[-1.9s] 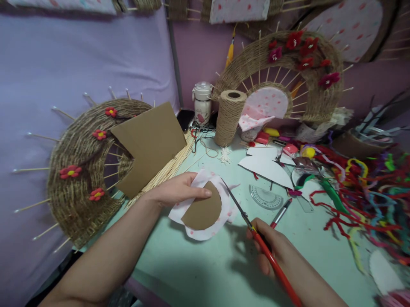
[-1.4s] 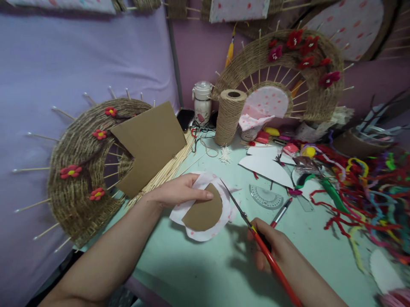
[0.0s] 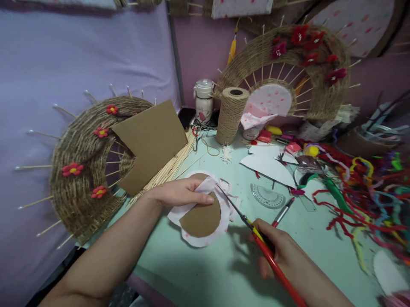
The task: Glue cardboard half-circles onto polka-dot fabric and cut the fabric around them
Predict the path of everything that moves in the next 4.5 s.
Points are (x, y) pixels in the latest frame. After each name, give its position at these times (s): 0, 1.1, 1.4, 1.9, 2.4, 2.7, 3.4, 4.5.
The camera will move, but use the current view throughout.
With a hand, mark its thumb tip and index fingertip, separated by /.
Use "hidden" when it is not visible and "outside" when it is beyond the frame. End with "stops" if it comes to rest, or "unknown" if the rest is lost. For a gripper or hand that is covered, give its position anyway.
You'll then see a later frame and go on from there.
red and yellow scissors: (253, 229) (253, 229) (253, 229) (260, 225) (268, 213) (260, 216) hidden (259, 220)
cardboard half-circle on polka-dot fabric: (202, 216) (200, 221) (199, 222) (206, 213) (226, 170) (214, 179) (213, 179) (216, 183)
left hand: (217, 201)/(212, 205) (217, 204)/(215, 209) (219, 207)/(216, 213) (210, 201)/(212, 201) (216, 174)/(217, 157) (212, 176)/(212, 161) (212, 175)/(215, 166) (210, 179)/(218, 172)
right hand: (258, 260)/(258, 249) (262, 261)/(261, 250) (262, 262)/(263, 251) (256, 247)/(266, 246) (259, 224)/(263, 234) (252, 226)/(257, 237) unknown

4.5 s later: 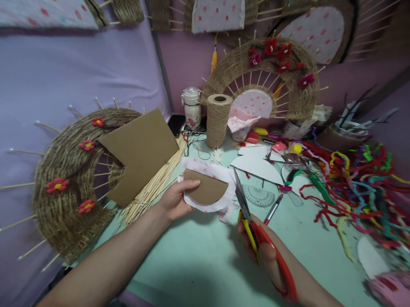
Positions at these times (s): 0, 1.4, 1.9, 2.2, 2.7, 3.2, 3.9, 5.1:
red and yellow scissors: (248, 220) (248, 221) (247, 223) (248, 225) (248, 225) (247, 228) stops
cardboard half-circle on polka-dot fabric: (206, 188) (196, 186) (197, 191) (194, 190) (193, 193) (194, 197) (194, 198) (198, 203)
left hand: (200, 183)/(208, 176) (192, 180)/(197, 170) (194, 186)/(199, 177) (192, 184)/(196, 175) (192, 188)/(198, 181) (192, 191)/(199, 184) (191, 191)/(198, 184) (198, 198)/(204, 192)
right hand: (269, 248)/(239, 237) (245, 240)/(246, 240) (246, 248)/(248, 247) (252, 250)/(253, 245) (254, 256)/(251, 246) (254, 259)/(251, 249) (255, 253)/(255, 250) (254, 256)/(251, 250)

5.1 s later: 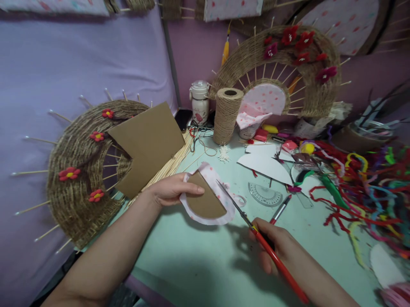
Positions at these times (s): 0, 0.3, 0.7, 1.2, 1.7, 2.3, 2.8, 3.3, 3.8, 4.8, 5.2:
red and yellow scissors: (252, 227) (250, 226) (252, 227) (252, 224) (252, 224) (252, 222) (252, 222) (252, 223) (252, 222) (255, 219) (265, 204)
cardboard half-circle on polka-dot fabric: (204, 199) (205, 203) (207, 204) (211, 201) (214, 206) (214, 200) (216, 208) (217, 212) (217, 213) (212, 216) (216, 208)
left hand: (205, 193)/(211, 187) (207, 198)/(215, 190) (208, 199)/(216, 187) (210, 184)/(218, 183) (213, 189)/(223, 187) (215, 175)/(221, 177) (216, 178)/(224, 183) (217, 179)/(227, 185) (217, 179)/(226, 183) (218, 194)/(224, 192) (218, 202)/(220, 188)
right hand: (260, 254)/(257, 249) (259, 258)/(253, 248) (258, 252)/(258, 248) (255, 246)/(255, 244) (254, 246)/(254, 244) (253, 244)/(254, 245) (251, 245)/(255, 242) (251, 246)/(256, 244) (253, 244)/(257, 244) (249, 238)/(260, 240) (271, 216)/(255, 220)

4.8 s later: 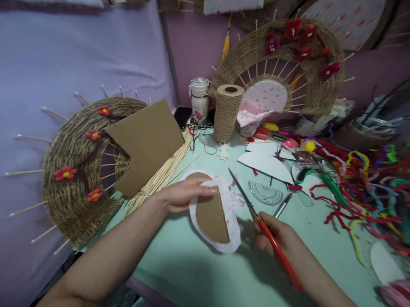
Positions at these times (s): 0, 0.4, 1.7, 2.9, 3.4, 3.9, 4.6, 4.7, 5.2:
red and yellow scissors: (256, 218) (266, 203) (300, 198) (287, 199) (286, 199) (288, 202) (267, 206) (268, 206) (266, 203)
cardboard half-circle on polka-dot fabric: (213, 216) (217, 207) (242, 201) (232, 219) (233, 220) (235, 222) (226, 245) stops
left hand: (218, 193)/(224, 191) (218, 202)/(220, 187) (225, 183)/(230, 189) (230, 192)/(235, 199) (234, 195)/(236, 210) (239, 205)/(241, 216) (244, 219)/(236, 235) (244, 219)/(235, 235) (243, 219)/(232, 236)
right hand: (250, 237)/(261, 239) (272, 215)/(256, 219) (263, 201)/(276, 203) (254, 214)/(264, 210) (253, 213)/(264, 210) (254, 213)/(266, 210) (243, 231)/(251, 225) (244, 230)/(252, 223) (244, 225)/(252, 221)

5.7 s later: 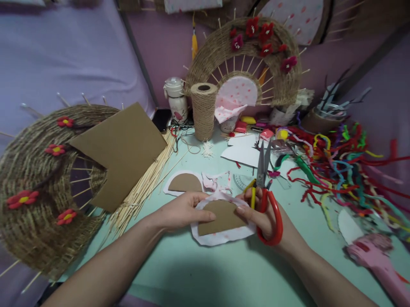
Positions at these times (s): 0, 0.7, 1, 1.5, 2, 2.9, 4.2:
red and yellow scissors: (261, 184) (268, 190) (260, 189) (240, 207) (234, 211) stops
cardboard half-circle on polka-dot fabric: (221, 217) (210, 198) (195, 180) (184, 174) (189, 179) (192, 181) (187, 177)
left hand: (219, 218)/(223, 213) (215, 194)/(217, 185) (200, 181)/(199, 170) (180, 172)/(192, 162) (186, 178)/(194, 167) (191, 179)/(201, 169) (185, 174)/(190, 165)
right hand: (236, 205)/(245, 201) (236, 202)/(248, 201) (243, 199)/(246, 201) (234, 224)/(230, 220) (229, 223)/(231, 232) (227, 223)/(237, 236) (230, 226)/(238, 234)

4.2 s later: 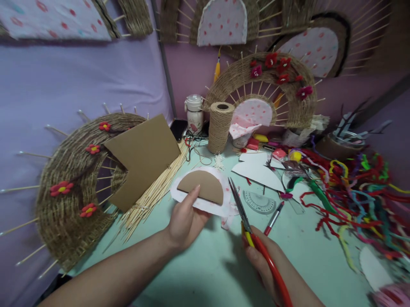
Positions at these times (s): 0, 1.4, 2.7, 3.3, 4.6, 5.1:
cardboard half-circle on polka-dot fabric: (201, 187) (206, 191) (206, 190) (208, 192) stops
left hand: (200, 184)/(204, 175) (209, 189)/(215, 183) (205, 187)/(206, 177) stops
right hand: (241, 243)/(247, 254) (239, 241)/(248, 250) (244, 250)/(250, 252) (242, 249)/(254, 253) (245, 249)/(253, 252) (241, 247)/(256, 254)

